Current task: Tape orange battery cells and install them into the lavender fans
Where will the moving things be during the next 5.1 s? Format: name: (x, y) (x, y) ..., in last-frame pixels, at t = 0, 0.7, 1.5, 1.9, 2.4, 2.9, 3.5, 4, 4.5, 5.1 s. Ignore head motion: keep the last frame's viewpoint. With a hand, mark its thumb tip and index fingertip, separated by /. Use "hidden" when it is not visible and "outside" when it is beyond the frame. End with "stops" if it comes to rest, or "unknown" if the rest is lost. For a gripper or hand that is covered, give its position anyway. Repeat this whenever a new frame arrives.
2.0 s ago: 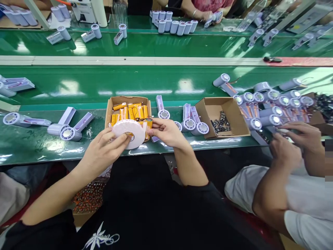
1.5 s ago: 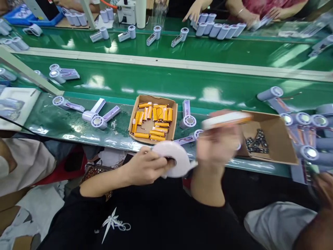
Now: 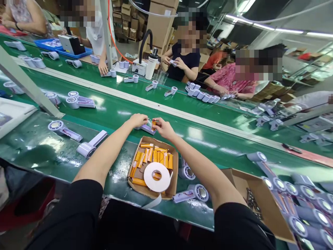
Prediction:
white foam tape roll: (157, 176) (157, 176) (160, 176) (144, 174) (137, 174) (136, 187) (155, 224) (150, 218) (104, 169) (117, 180)
orange battery cell: (154, 124) (170, 131) (199, 143) stops
lavender handheld fan: (146, 128) (148, 127) (192, 141) stops
left hand: (146, 123)/(145, 124) (151, 121)/(150, 122) (150, 183)/(158, 176) (139, 187)/(144, 175) (136, 191)/(139, 177) (132, 203)/(135, 190) (137, 234)/(148, 226) (139, 237)/(148, 228) (103, 190)/(102, 178) (112, 198)/(116, 187)
right hand: (152, 126)/(150, 121) (150, 130)/(147, 128) (179, 184)/(174, 188) (150, 194)/(158, 194) (163, 189)/(161, 192) (183, 197)/(180, 187) (169, 214)/(168, 200) (186, 204)/(172, 186) outside (144, 173)/(140, 164)

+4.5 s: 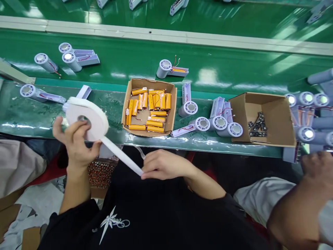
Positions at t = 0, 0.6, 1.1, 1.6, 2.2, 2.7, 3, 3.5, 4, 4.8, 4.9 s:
white foam tape roll: (86, 120) (107, 127) (132, 140) (137, 140) (152, 156) (153, 96) stops
orange battery cell: hidden (137, 110) (152, 128) (153, 130) (220, 89) (195, 110) (191, 122) (181, 130) (168, 145) (196, 127) (196, 113)
lavender handheld fan: (77, 60) (77, 60) (77, 60) (77, 60) (77, 60) (77, 60) (77, 60) (77, 60) (77, 60) (124, 68) (137, 71)
left hand: (99, 140)/(94, 131) (110, 144)/(107, 134) (120, 148)/(135, 146) (124, 148)/(141, 147) (140, 158)/(150, 159) (150, 109)/(157, 99) (173, 133)/(186, 122) (171, 135)/(178, 136) (175, 136)/(173, 136) (122, 77)/(125, 77) (129, 77)/(134, 78)
right hand: (142, 180)/(143, 177) (136, 118)/(132, 112) (148, 134)/(143, 122) (151, 134)/(145, 127) (202, 99)/(203, 80) (203, 108)/(188, 102) (173, 128)/(172, 115) (171, 131)/(166, 118) (159, 152)/(158, 149) (195, 134)/(195, 118) (195, 118)/(199, 102)

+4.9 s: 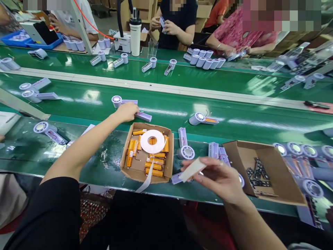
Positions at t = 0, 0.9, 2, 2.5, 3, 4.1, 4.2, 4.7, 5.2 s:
white foam tape roll: (152, 141) (152, 141) (143, 134) (77, 153) hidden (133, 165) (134, 166) (159, 225) (149, 147)
orange battery cell: (193, 171) (161, 117) (172, 123) (208, 125) stops
orange battery cell: hidden hidden hidden hidden (144, 138) (155, 171) (156, 171) (224, 163) (210, 171)
lavender handheld fan: (139, 115) (156, 117) (163, 114) (184, 116) stops
left hand: (133, 117)/(136, 117) (156, 111)/(156, 111) (142, 150)/(144, 141) unknown
right hand: (193, 173)/(194, 158) (161, 121)/(157, 114) (170, 125)/(167, 123) (125, 201)/(129, 199) (143, 146)/(141, 137) (153, 173)/(142, 155) (153, 178)/(144, 156) (210, 162)/(208, 144) (214, 177)/(216, 164)

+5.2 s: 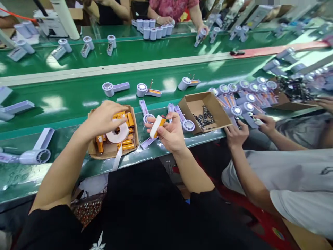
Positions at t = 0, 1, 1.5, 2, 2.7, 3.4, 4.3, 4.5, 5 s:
orange battery cell: (159, 126) (128, 86) (120, 88) hidden hidden hidden (137, 90) (141, 90) (145, 91)
lavender handheld fan: (114, 88) (115, 97) (120, 97) (121, 95) (125, 96) (129, 94) (136, 94) (139, 94) (141, 94)
left hand: (125, 120)/(128, 112) (112, 100)/(114, 100) (118, 92)/(119, 91) (122, 91)/(122, 90) (126, 90)/(126, 89) (130, 89)/(130, 89) (137, 88)/(138, 87) (138, 88)/(140, 86) (142, 89)/(143, 86)
right hand: (158, 128)/(164, 120) (131, 93)/(132, 85) (124, 95)/(121, 92) (122, 99)/(122, 98) (127, 94)/(125, 95) (131, 97)/(132, 94) (139, 86)/(141, 88) (139, 78)/(141, 83) (143, 94)/(141, 93)

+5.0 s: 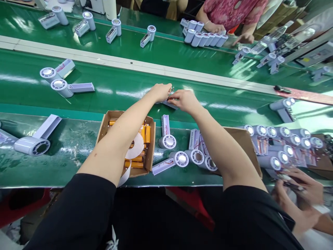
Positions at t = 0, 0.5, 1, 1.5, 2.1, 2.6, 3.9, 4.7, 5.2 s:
white foam tape roll: (133, 145) (133, 145) (130, 141) (32, 150) (93, 166) (102, 163) (111, 178) (132, 158) (135, 152)
orange battery cell: (174, 102) (179, 103) (216, 110) stops
orange battery cell: hidden hidden hidden hidden hidden (124, 154) (132, 186) (212, 172) (242, 182)
lavender handheld fan: (166, 102) (172, 100) (210, 106) stops
left hand: (167, 96)/(169, 93) (162, 103)/(165, 98) (120, 152)/(129, 145) unknown
right hand: (167, 102)/(165, 100) (173, 107)/(170, 104) (152, 137)/(151, 138) (103, 204)/(113, 195) (121, 143)/(125, 137) (125, 148)/(121, 149) (133, 171)/(125, 161) (214, 170)/(209, 142) (243, 183)/(246, 166)

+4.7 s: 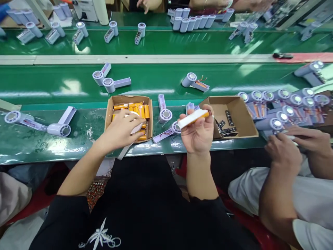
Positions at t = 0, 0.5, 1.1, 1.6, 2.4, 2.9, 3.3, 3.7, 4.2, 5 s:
white foam tape roll: (134, 123) (135, 117) (135, 117) (135, 117) (135, 117) (135, 117) (134, 120) (129, 116) (76, 128) (99, 141)
orange battery cell: (195, 119) (226, 119) (179, 78) (173, 84) (179, 87) hidden hidden hidden (177, 95) (177, 95)
lavender handheld fan: (164, 110) (165, 107) (162, 89) (166, 90) (171, 90) (175, 87) (176, 84) (177, 87) stops
left hand: (141, 129)/(145, 120) (168, 117)/(166, 109) (162, 86)/(161, 87) (167, 84)/(167, 85) (172, 85)/(173, 85) (176, 84)/(177, 84) (144, 116)/(142, 117) (126, 129)/(131, 121) (92, 147)/(88, 134) (99, 153)/(110, 142)
right hand: (196, 115)/(194, 100) (219, 120)/(226, 113) (172, 84)/(172, 78) (169, 92)/(168, 87) (178, 91)/(177, 88) (176, 94)/(174, 90) (181, 90)/(179, 85) (158, 100)/(159, 103) (113, 166)/(118, 164) (115, 138)/(126, 138)

